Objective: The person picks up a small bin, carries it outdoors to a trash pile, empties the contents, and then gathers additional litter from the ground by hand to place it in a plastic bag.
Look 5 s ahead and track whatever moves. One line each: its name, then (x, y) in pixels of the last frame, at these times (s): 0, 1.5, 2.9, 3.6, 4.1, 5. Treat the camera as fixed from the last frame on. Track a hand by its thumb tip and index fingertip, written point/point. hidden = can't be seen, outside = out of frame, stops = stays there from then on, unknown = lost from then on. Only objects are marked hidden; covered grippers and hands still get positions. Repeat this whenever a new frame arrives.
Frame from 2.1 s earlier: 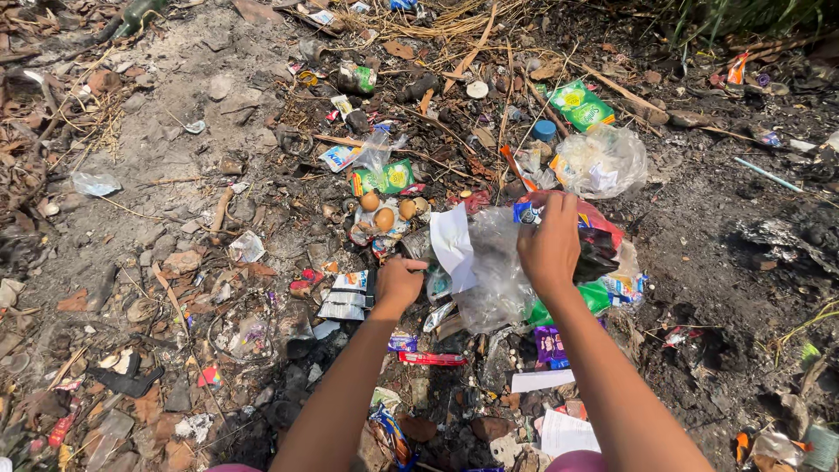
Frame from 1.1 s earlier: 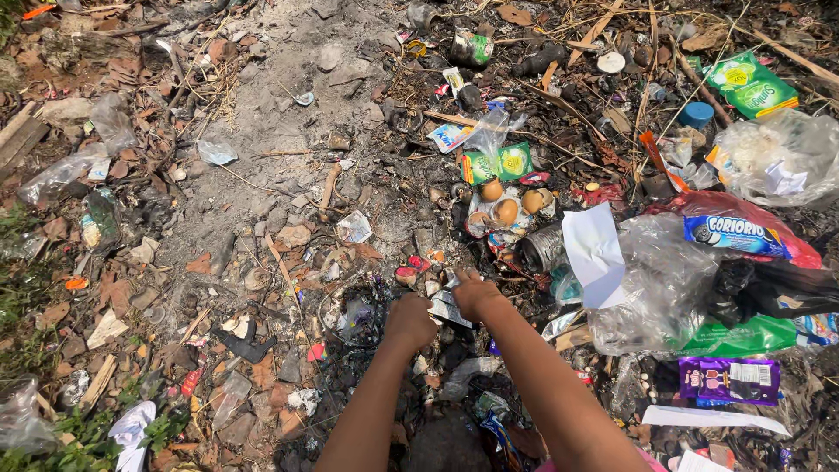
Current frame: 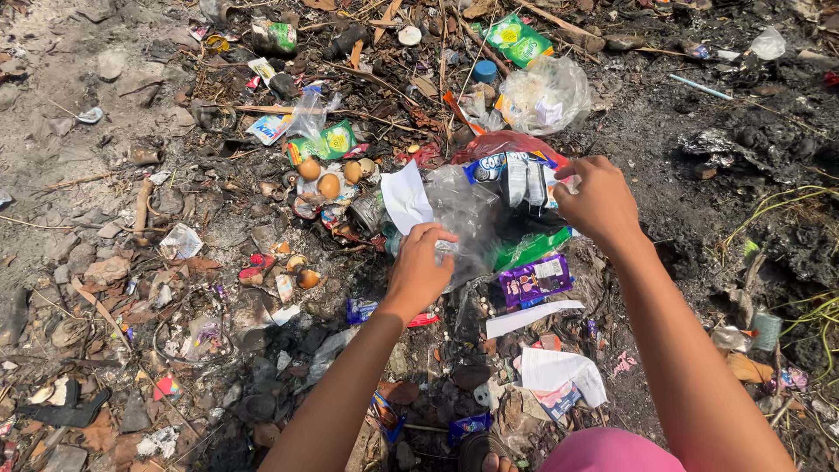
white paper receipt: (562, 372) (535, 232) (476, 299) stops
long white paper strip: (531, 317) hidden (494, 266) (478, 276) stops
thin red wrapper: (422, 320) (422, 320) (422, 320) (415, 323) (381, 328) (414, 395)
small purple-blue wrapper: (361, 311) (361, 311) (361, 311) (361, 311) (361, 311) (386, 300)
blue and orange wrapper: (385, 416) (385, 416) (385, 416) (385, 416) (386, 416) (388, 311)
small dark blue wrapper: (471, 427) (471, 427) (471, 427) (471, 427) (471, 427) (453, 412)
left hand: (447, 258)/(451, 240) (491, 273)/(500, 261) (465, 272)/(466, 253) (389, 334)/(395, 323) (353, 411)/(355, 397) (374, 311)/(369, 308)
right hand: (558, 193)/(560, 179) (563, 268)/(579, 253) (566, 277)/(579, 272) (455, 346)/(455, 335) (418, 344)/(404, 325) (456, 416)/(457, 400)

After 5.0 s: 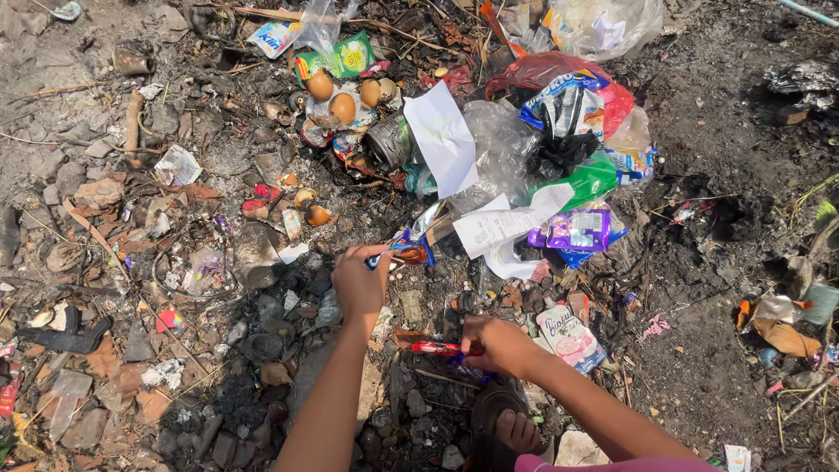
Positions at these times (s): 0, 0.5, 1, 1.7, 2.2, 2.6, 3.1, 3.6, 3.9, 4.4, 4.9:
thin red wrapper: (430, 346) (538, 112) (552, 96) hidden hidden hidden hidden hidden hidden hidden hidden
small purple-blue wrapper: (404, 244) (484, 119) (502, 97) hidden hidden hidden hidden hidden hidden hidden hidden
blue and orange wrapper: (405, 256) (485, 141) (510, 130) hidden hidden hidden hidden hidden hidden hidden hidden
small dark blue wrapper: (469, 366) (546, 161) (548, 156) hidden hidden hidden hidden hidden hidden hidden hidden
left hand: (391, 254)/(385, 251) (469, 146)/(459, 138) (488, 116)/(478, 98) unknown
right hand: (472, 369)/(474, 354) (551, 152)/(570, 142) (570, 147)/(574, 121) unknown

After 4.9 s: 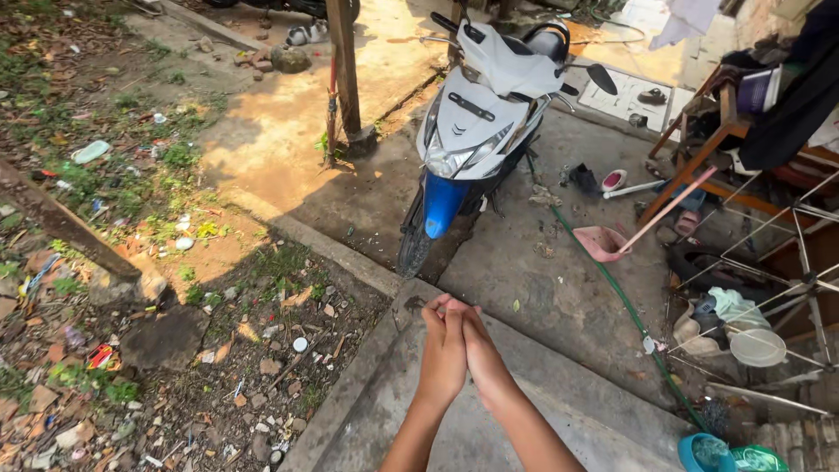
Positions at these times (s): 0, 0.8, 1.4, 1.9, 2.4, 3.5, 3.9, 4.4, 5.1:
left hand: (450, 306)/(446, 297) (498, 112)/(495, 120) (610, 35)/(603, 48) (615, 0)/(610, 4) (630, 2)/(622, 7) outside outside outside outside
right hand: (461, 310)/(440, 306) (503, 130)/(495, 127) (597, 44)/(600, 32) (615, 7)/(615, 11) (628, 7)/(622, 12) outside outside outside outside

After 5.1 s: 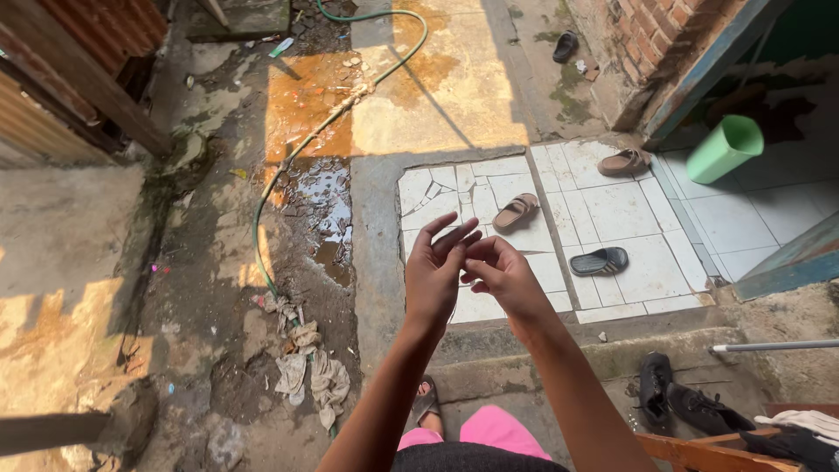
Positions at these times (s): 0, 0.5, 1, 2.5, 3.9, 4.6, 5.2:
left hand: (462, 239)/(459, 214) (508, 83)/(493, 73) outside outside outside outside (750, 115)/(739, 123)
right hand: (466, 260)/(467, 256) (516, 102)/(512, 103) outside outside outside outside (784, 129)/(785, 136)

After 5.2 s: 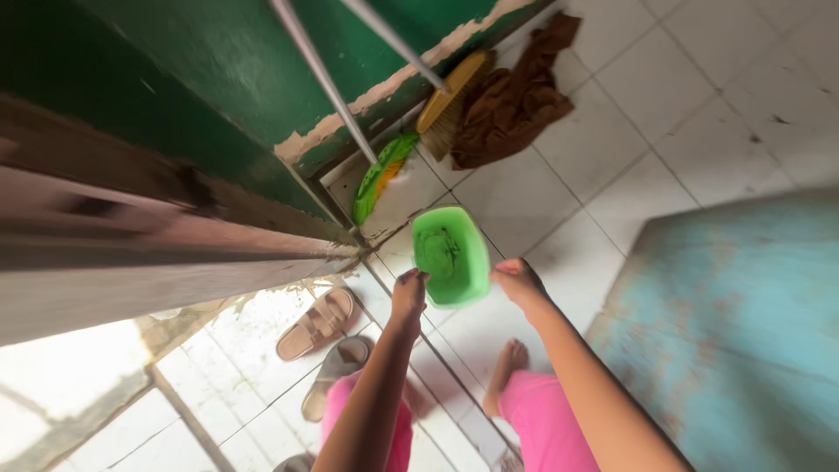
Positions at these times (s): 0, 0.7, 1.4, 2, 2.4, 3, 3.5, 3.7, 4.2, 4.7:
green plastic bin: (450, 257) (472, 230) (785, 57) outside outside outside outside outside outside outside
left hand: (424, 274)/(420, 271) (411, 224)/(380, 203) unknown
right hand: (491, 275)/(502, 269) (551, 245)/(548, 236) outside unknown

